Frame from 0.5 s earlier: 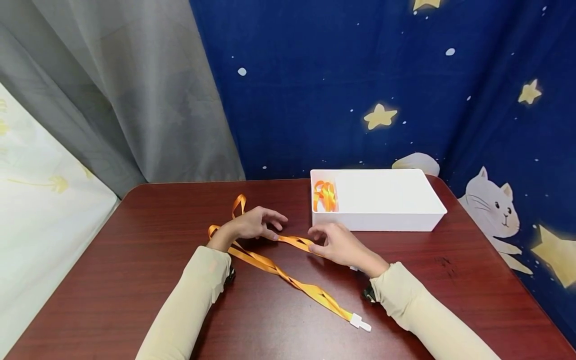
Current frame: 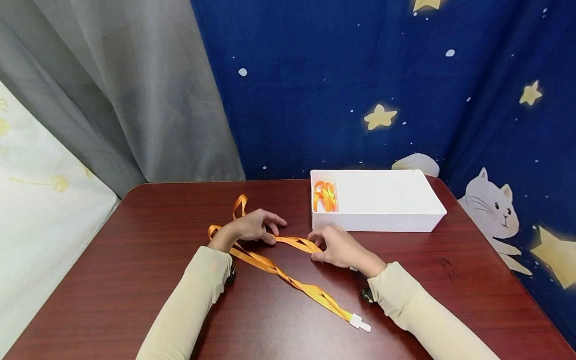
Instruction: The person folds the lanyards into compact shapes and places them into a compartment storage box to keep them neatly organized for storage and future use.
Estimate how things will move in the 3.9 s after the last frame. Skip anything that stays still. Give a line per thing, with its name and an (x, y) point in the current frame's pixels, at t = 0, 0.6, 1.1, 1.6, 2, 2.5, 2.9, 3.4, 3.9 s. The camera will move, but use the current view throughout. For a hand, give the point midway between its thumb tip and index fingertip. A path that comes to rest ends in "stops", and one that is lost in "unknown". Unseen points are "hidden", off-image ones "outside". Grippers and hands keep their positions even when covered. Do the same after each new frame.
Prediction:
orange lanyard with white clip: (293, 242) (294, 244) (295, 239) (294, 234) (294, 230) (298, 225) (299, 217) (300, 219) (304, 216)
left hand: (276, 234) (275, 237) (277, 230) (280, 224) (284, 220) (289, 216) (290, 210) (292, 206) (291, 202)
right hand: (305, 250) (304, 248) (302, 248) (297, 243) (294, 239) (288, 238) (291, 226) (289, 225) (294, 215)

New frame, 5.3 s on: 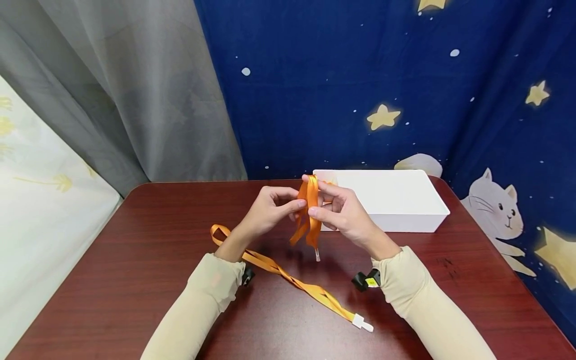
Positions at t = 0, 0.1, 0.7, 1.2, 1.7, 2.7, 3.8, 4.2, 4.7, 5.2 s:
orange lanyard with white clip: (310, 210) (310, 210) (314, 211) (314, 213) (314, 214) (306, 208) (303, 215) (303, 212) (297, 212) (300, 208)
left hand: (300, 203) (302, 204) (308, 217) (311, 220) (314, 224) (303, 210) (292, 201) (292, 200) stops
right hand: (299, 194) (301, 193) (305, 188) (301, 189) (300, 191) (309, 197) (297, 219) (295, 223) (291, 231) (299, 224)

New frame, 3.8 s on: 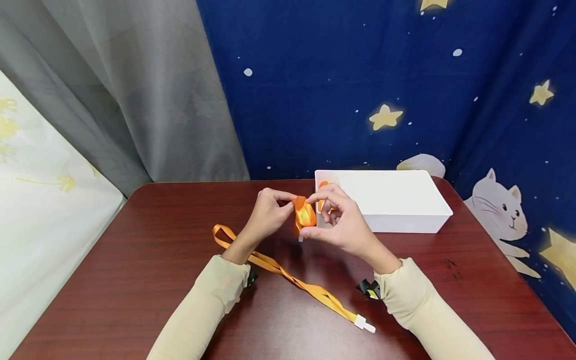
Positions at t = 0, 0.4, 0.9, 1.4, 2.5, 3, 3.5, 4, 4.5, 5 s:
orange lanyard with white clip: (305, 215) (304, 212) (299, 212) (302, 209) (291, 199) (293, 200) (295, 193) stops
left hand: (294, 201) (294, 200) (289, 197) (290, 198) (279, 177) (286, 177) (290, 172) (291, 172) stops
right hand: (299, 219) (297, 223) (292, 231) (301, 224) (303, 214) (294, 226) (295, 217) stops

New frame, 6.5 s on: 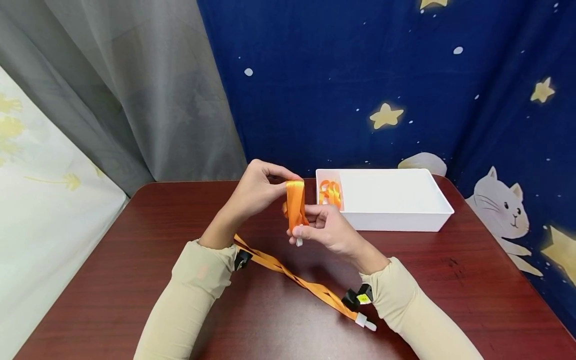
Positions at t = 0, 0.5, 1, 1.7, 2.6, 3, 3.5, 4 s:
orange lanyard with white clip: (295, 208) (298, 209) (301, 211) (308, 207) stops
left hand: (295, 184) (295, 188) (298, 189) (300, 192) (301, 200) (299, 204) (303, 204) (303, 216)
right hand: (284, 225) (287, 228) (292, 227) (298, 216) (303, 205) stops

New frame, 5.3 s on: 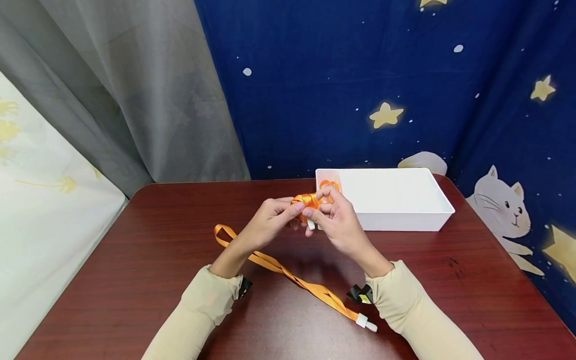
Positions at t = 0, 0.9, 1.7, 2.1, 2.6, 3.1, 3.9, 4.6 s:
orange lanyard with white clip: (307, 205) (302, 203) (306, 212) (312, 207) (313, 210) (315, 210) (338, 190) (357, 183)
left hand: (300, 215) (301, 209) (300, 219) (302, 220) (300, 216) (300, 215) (311, 194) (316, 200)
right hand: (303, 207) (300, 200) (298, 213) (303, 208) (301, 210) (303, 210) (330, 191) (347, 181)

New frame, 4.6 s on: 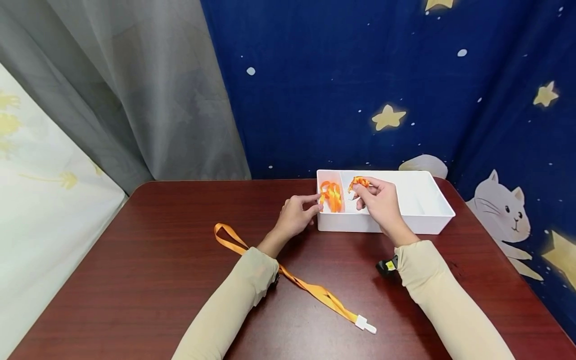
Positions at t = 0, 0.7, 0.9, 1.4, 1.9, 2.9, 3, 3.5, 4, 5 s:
orange lanyard with white clip: (360, 185) (361, 190) (359, 191) (357, 193) (355, 194) (353, 201) stops
left hand: (317, 200) (317, 201) (318, 201) (317, 201) (317, 201) (317, 201) (317, 201) (310, 207) (294, 231) (273, 264)
right hand: (348, 183) (351, 190) (351, 191) (350, 194) (349, 194) (350, 191) (347, 191) (326, 204) (306, 229) (296, 253)

